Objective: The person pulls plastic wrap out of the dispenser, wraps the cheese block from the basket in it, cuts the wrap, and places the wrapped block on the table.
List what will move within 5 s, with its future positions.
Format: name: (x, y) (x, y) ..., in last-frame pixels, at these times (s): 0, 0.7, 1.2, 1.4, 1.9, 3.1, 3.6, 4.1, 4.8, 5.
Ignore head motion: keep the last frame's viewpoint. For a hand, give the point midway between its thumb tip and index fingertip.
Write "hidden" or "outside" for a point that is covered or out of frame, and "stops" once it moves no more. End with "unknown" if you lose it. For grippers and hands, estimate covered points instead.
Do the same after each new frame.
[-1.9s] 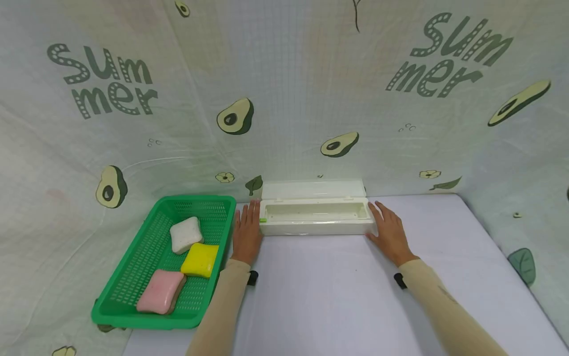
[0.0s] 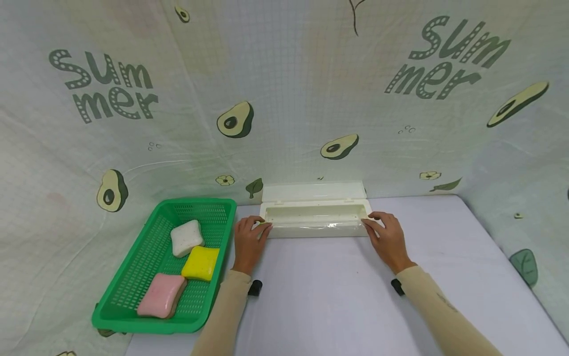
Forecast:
clear plastic wrap sheet: (317, 225) (316, 229) (317, 231) (317, 233) (318, 238) (318, 248) (318, 251) (319, 253) stops
left hand: (271, 229) (269, 236) (269, 244) (269, 249) (270, 255) (269, 270) (269, 274) (269, 277) (269, 282) (269, 284)
right hand: (368, 225) (372, 232) (374, 238) (374, 243) (374, 249) (377, 263) (378, 268) (378, 271) (380, 276) (380, 278)

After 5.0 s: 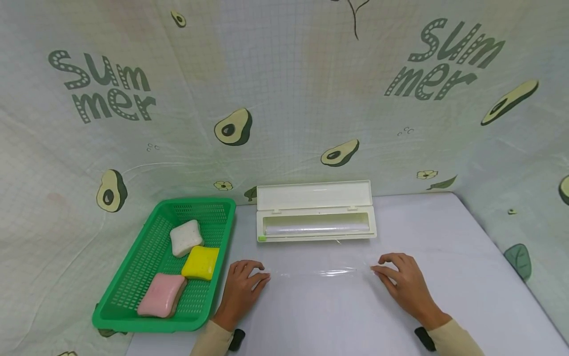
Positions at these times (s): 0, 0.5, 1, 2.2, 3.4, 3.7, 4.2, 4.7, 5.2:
clear plastic wrap sheet: (318, 256) (318, 258) (319, 259) (319, 264) (320, 270) (320, 272) (321, 274) (322, 277) (322, 280)
left hand: (269, 282) (269, 286) (268, 288) (268, 296) (267, 312) (267, 315) (268, 321) (269, 326) (270, 331)
right hand: (379, 275) (381, 279) (383, 281) (388, 291) (391, 305) (392, 308) (393, 312) (394, 318) (394, 322)

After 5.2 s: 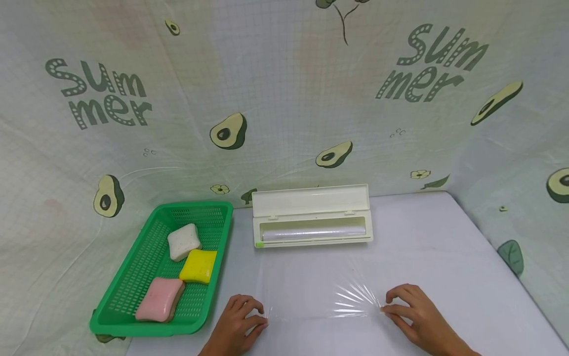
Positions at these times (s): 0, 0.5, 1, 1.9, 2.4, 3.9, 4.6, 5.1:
left hand: (268, 332) (268, 337) (268, 342) (267, 334) (267, 337) (268, 348) (266, 354) (269, 345)
right hand: (389, 320) (390, 325) (391, 330) (390, 324) (390, 326) (398, 337) (400, 341) (391, 333)

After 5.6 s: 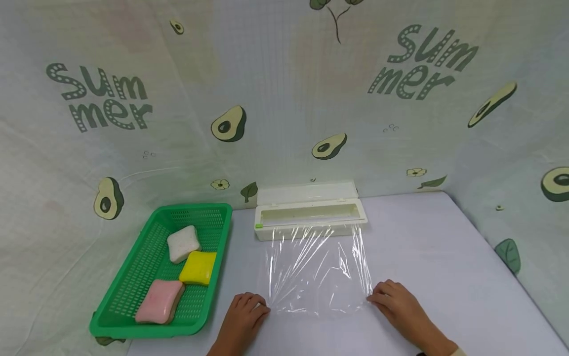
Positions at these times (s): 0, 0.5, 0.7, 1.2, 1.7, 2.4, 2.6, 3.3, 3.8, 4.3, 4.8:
yellow cheese block: (198, 268) (198, 268) (198, 268) (198, 268) (198, 268) (198, 268) (198, 268) (198, 268) (201, 268) (195, 255) (228, 247)
left hand: (268, 320) (268, 323) (265, 326) (271, 331) (273, 335) (262, 340) (250, 316) (196, 272) (202, 271) (190, 261) (226, 252)

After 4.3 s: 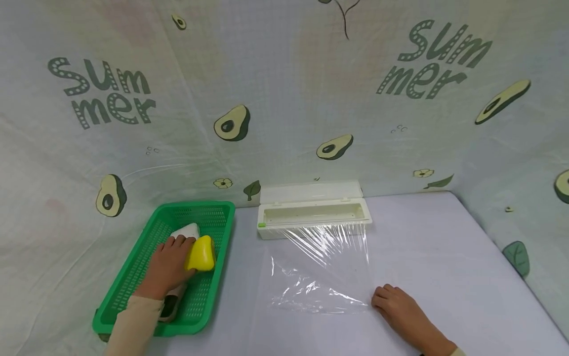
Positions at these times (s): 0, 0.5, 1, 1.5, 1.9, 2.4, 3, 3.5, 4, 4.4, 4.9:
yellow cheese block: (197, 254) (231, 247) (318, 275) (320, 284) (320, 283) (319, 282) (319, 282) (319, 282) (318, 280) (318, 278) (318, 269)
clear plastic wrap sheet: (318, 269) (318, 269) (318, 269) (318, 269) (318, 269) (318, 266) (318, 263) (318, 263) (318, 260) (318, 258) (317, 252)
left hand: (192, 259) (229, 252) (317, 278) (324, 287) (322, 288) (286, 313) (281, 303) (297, 301) (311, 297) (313, 295) (309, 274)
right hand: (378, 313) (379, 313) (379, 313) (379, 313) (378, 313) (377, 312) (377, 299) (356, 292) (333, 291) (332, 284) (332, 269)

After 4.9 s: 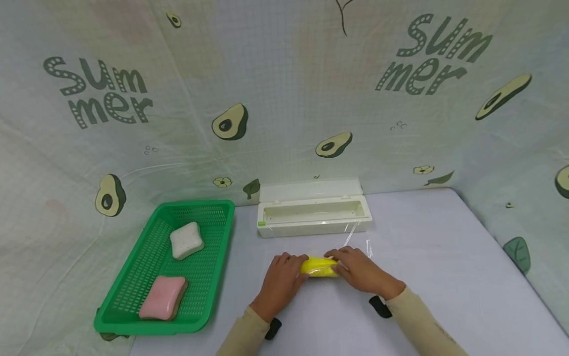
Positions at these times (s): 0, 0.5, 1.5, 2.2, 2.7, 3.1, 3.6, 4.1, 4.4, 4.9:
yellow cheese block: (318, 267) (315, 250) (310, 241) stops
clear plastic wrap sheet: (317, 250) (316, 243) (314, 238) stops
left hand: (309, 272) (308, 245) (302, 242) (291, 234) (261, 224) (263, 222) stops
right hand: (332, 267) (329, 239) (319, 239) (316, 240) stops

